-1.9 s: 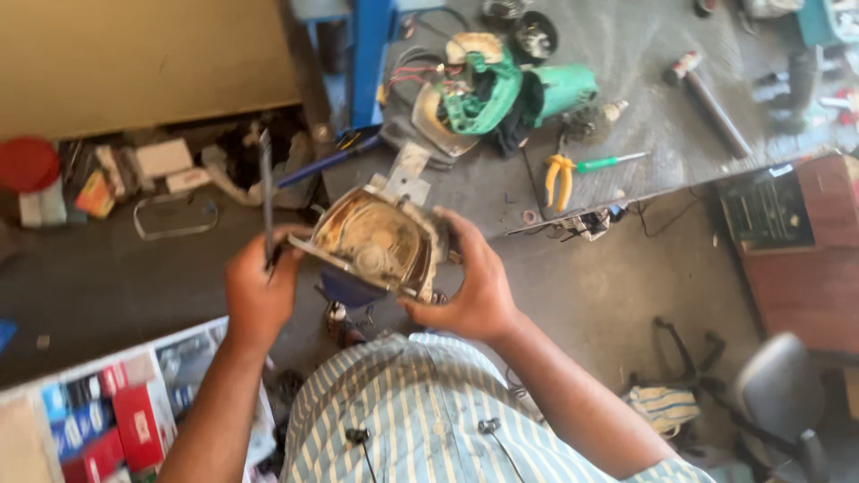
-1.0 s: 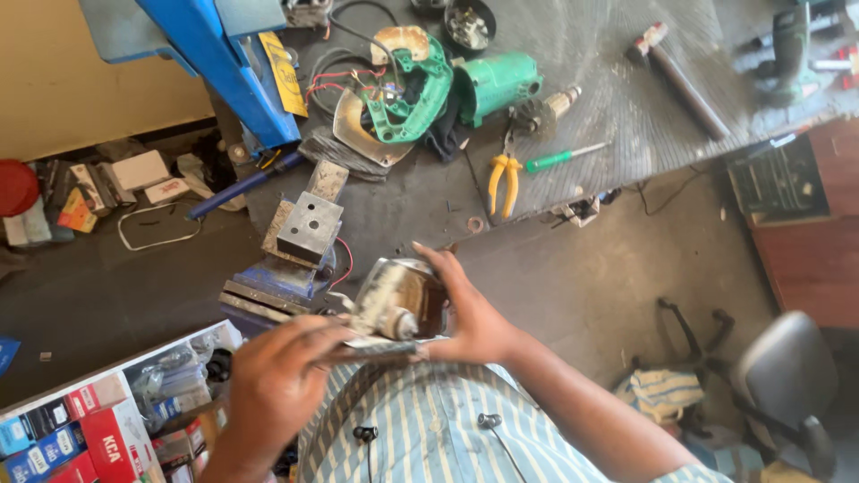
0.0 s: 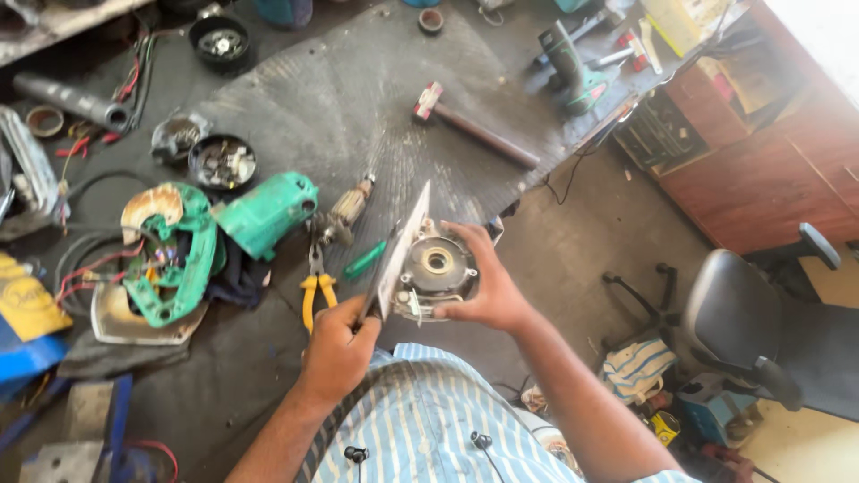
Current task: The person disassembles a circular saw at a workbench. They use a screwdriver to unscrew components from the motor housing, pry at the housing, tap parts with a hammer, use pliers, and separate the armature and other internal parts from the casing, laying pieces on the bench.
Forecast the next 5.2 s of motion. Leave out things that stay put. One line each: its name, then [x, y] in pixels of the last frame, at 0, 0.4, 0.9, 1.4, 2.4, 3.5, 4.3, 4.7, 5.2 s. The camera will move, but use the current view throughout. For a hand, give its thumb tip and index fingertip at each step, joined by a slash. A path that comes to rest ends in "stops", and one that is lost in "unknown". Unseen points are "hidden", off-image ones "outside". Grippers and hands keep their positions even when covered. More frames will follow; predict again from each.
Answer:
metal saw gear housing with base plate: [429, 266] [458, 165] [474, 106] [481, 109] [473, 117] [484, 112] [497, 104] stops
long orange-handled screwdriver: [376, 288] [421, 222] [449, 205] [392, 223] [374, 189] stops
left hand: [377, 313]/[382, 306] [442, 206]/[435, 198] [483, 156]/[463, 157] [437, 178]/[418, 172] [472, 142]/[446, 123] [471, 149]/[460, 139] [489, 111]/[488, 108] stops
right hand: [436, 313]/[447, 225] [482, 206]/[455, 131] [516, 114]/[476, 66] [515, 126]/[484, 74] [515, 124]/[494, 92] [511, 135]/[508, 80] [497, 127]/[484, 107] stops

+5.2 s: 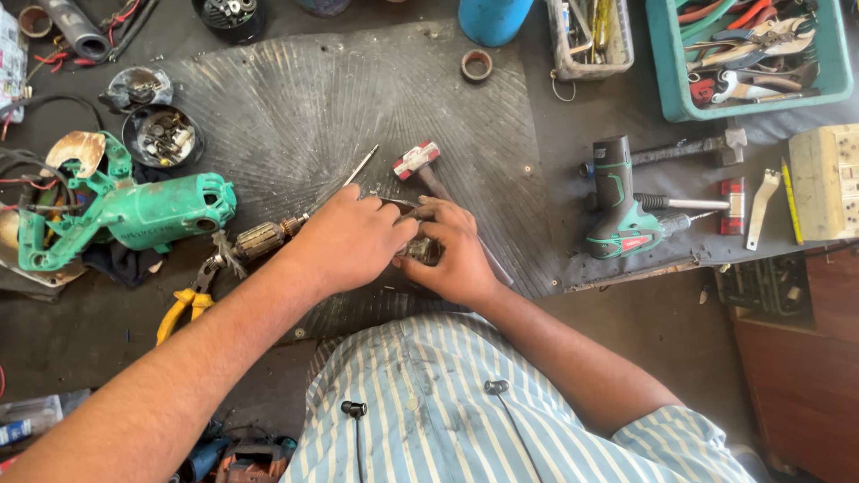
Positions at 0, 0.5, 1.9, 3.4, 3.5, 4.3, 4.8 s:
metal saw gear housing with base plate: [420, 244] [413, 244] [372, 267] [358, 247] [358, 243] [345, 239] [346, 242]
left hand: [391, 245]/[394, 239] [409, 245]/[389, 236] [360, 263]/[352, 254] [365, 260]/[356, 230] stops
right hand: [399, 265]/[407, 233] [405, 263]/[411, 236] [371, 279]/[375, 249] [359, 252]/[372, 238] [355, 248]/[384, 241] [353, 247]/[365, 234] [351, 249]/[370, 236]

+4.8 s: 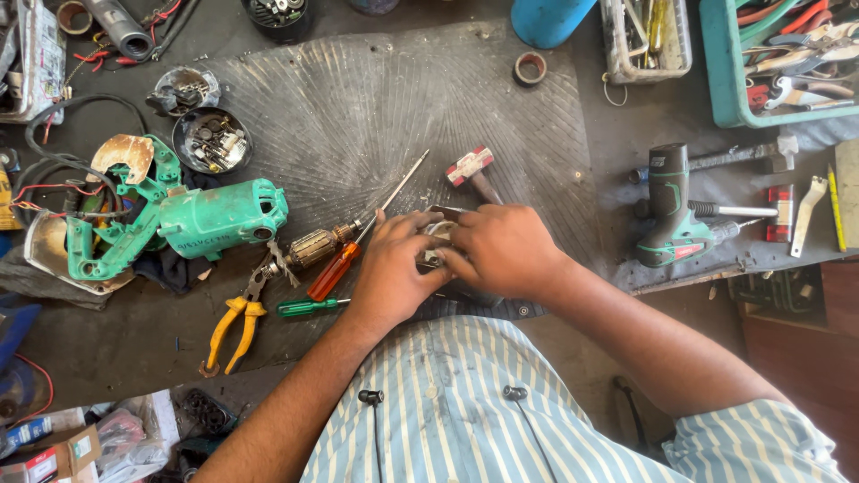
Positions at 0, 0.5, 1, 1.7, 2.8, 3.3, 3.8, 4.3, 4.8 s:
arbor bolt with round washer: [432, 256] hidden hidden hidden hidden hidden [446, 231] [402, 211] [406, 213]
left hand: [454, 273]/[445, 242] [453, 272]/[446, 242] [449, 269]/[444, 242] [450, 273]/[445, 244] [451, 272]/[442, 243] [459, 273]/[445, 241] [449, 249]/[440, 221] [406, 222]/[400, 199] [413, 224]/[405, 198]
right hand: [447, 259]/[462, 245] [452, 256]/[458, 244] [448, 261]/[457, 239] [449, 262]/[460, 239] [447, 260]/[454, 239] [446, 248]/[470, 252] [464, 243]/[465, 206] [465, 267]/[460, 242] [478, 267]/[456, 240]

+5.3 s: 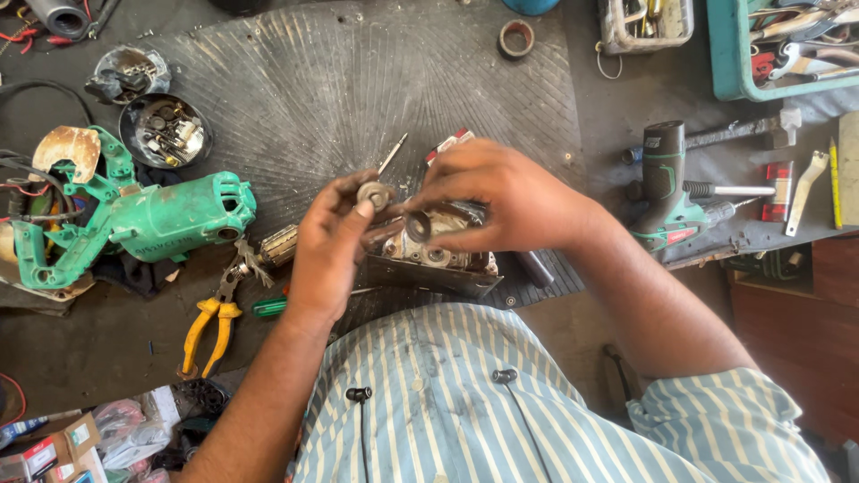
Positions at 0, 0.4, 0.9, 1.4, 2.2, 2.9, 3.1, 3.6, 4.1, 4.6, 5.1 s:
metal saw gear housing with base plate: [429, 258] [424, 249] [426, 247] [422, 247] [439, 269] [427, 281] [439, 314] [444, 287] [447, 256] [454, 260] [489, 255]
arbor bolt with round washer: [373, 197] [270, 147] [224, 148] [182, 149] [182, 149] [182, 149] [182, 149] [182, 149] [182, 149] [182, 149] hidden
dark metal flange ring: [417, 225] [274, 155] [233, 143] [195, 133] [195, 133] [195, 133] [195, 133] [195, 133] [195, 133] [195, 133] hidden
left hand: [368, 205]/[377, 180] [280, 170]/[280, 130] [197, 137]/[162, 103] [419, 285]/[395, 198] [402, 300]/[392, 246] [396, 310]/[423, 304] [413, 345]/[432, 350] [361, 328]/[351, 260] [431, 318]/[402, 241] [448, 323]/[413, 232] [502, 304]/[457, 218]
right hand: [439, 253]/[412, 208] [444, 264]/[429, 245] [444, 265]/[438, 250] [442, 265]/[433, 248] [483, 278]/[502, 254] [501, 354]/[507, 279] [482, 297]/[475, 275] [477, 293]/[490, 298] [462, 259]/[480, 233] [512, 305]/[518, 276] [543, 332]/[547, 282]

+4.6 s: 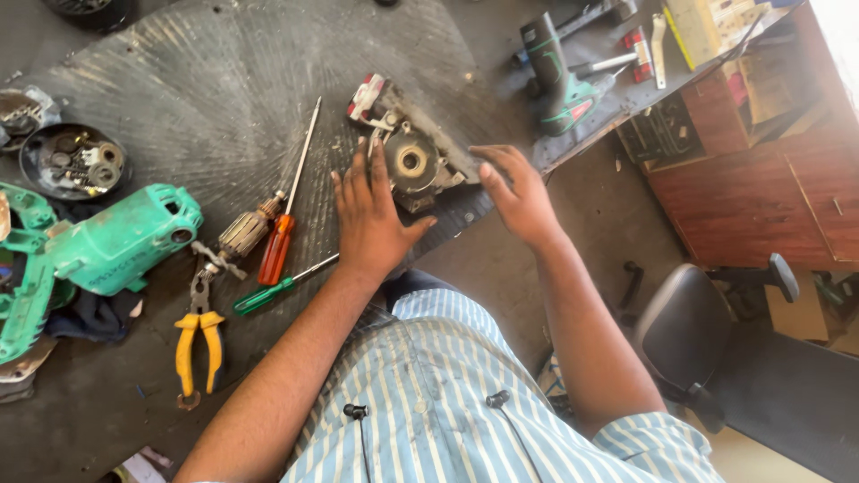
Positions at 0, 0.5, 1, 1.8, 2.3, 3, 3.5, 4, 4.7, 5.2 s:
red-faced mallet with steel handle: [629, 58] [629, 58] [629, 58] [629, 58] [634, 47] [828, 28] [329, 242] [339, 208] [346, 198] [337, 211]
flat metal pin spanner: [659, 50] [659, 50] [659, 50] [659, 50] [659, 50] [659, 50] [659, 50] [659, 50] [661, 28] [670, 6]
left hand: [433, 222]/[374, 141] [472, 187]/[406, 115] [457, 165]/[398, 123] unknown
right hand: [480, 169]/[475, 151] [513, 192]/[501, 154] [651, 19]/[683, 5] [650, 28]/[662, 24] [641, 26]/[659, 19] outside outside [663, 32]/[687, 27] [643, 24]/[672, 2] outside

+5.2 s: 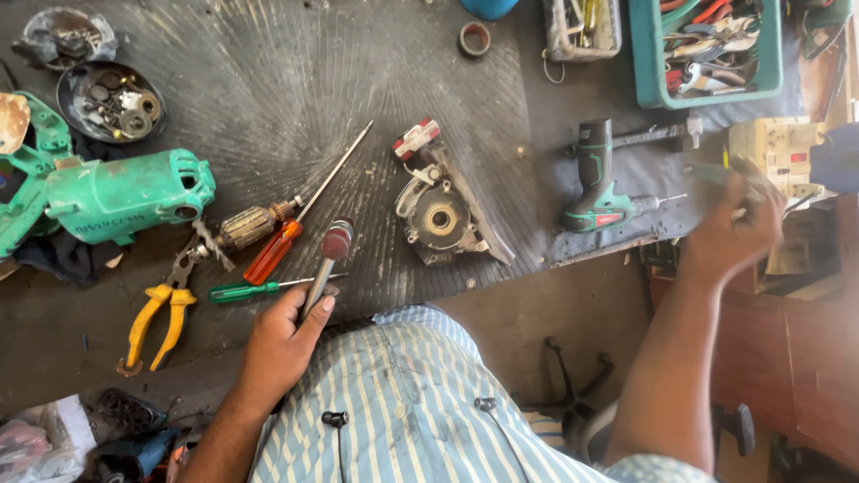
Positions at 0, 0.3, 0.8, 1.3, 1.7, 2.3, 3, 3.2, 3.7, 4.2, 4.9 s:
red-faced mallet with steel handle: [336, 246] [334, 254] [336, 262] [341, 259] [343, 256] [347, 262] [407, 413] [435, 290] [443, 289] [338, 235] [343, 173]
flat metal pin spanner: [725, 181] [462, 302] [399, 242] [411, 228] [417, 222] [425, 261] [440, 253] [442, 244] [515, 229] [590, 215] [525, 203]
left hand: [329, 302]/[330, 291] [325, 310]/[327, 295] [324, 316]/[326, 304] [330, 311]/[330, 302] [333, 308]/[333, 298] [332, 316]/[331, 305] [372, 400]/[368, 382] [393, 338]/[380, 328] [401, 329]/[380, 322] [334, 303]/[328, 298] [383, 285]/[356, 231]
right hand: [733, 180]/[739, 166] [483, 309]/[486, 303] [398, 289]/[391, 274] [409, 273]/[391, 259] [421, 271]/[405, 264] [440, 258]/[414, 245] [441, 244]/[422, 243] [440, 251]/[426, 241] [444, 251]/[430, 240] [587, 200]/[585, 179] [468, 243]/[475, 220]

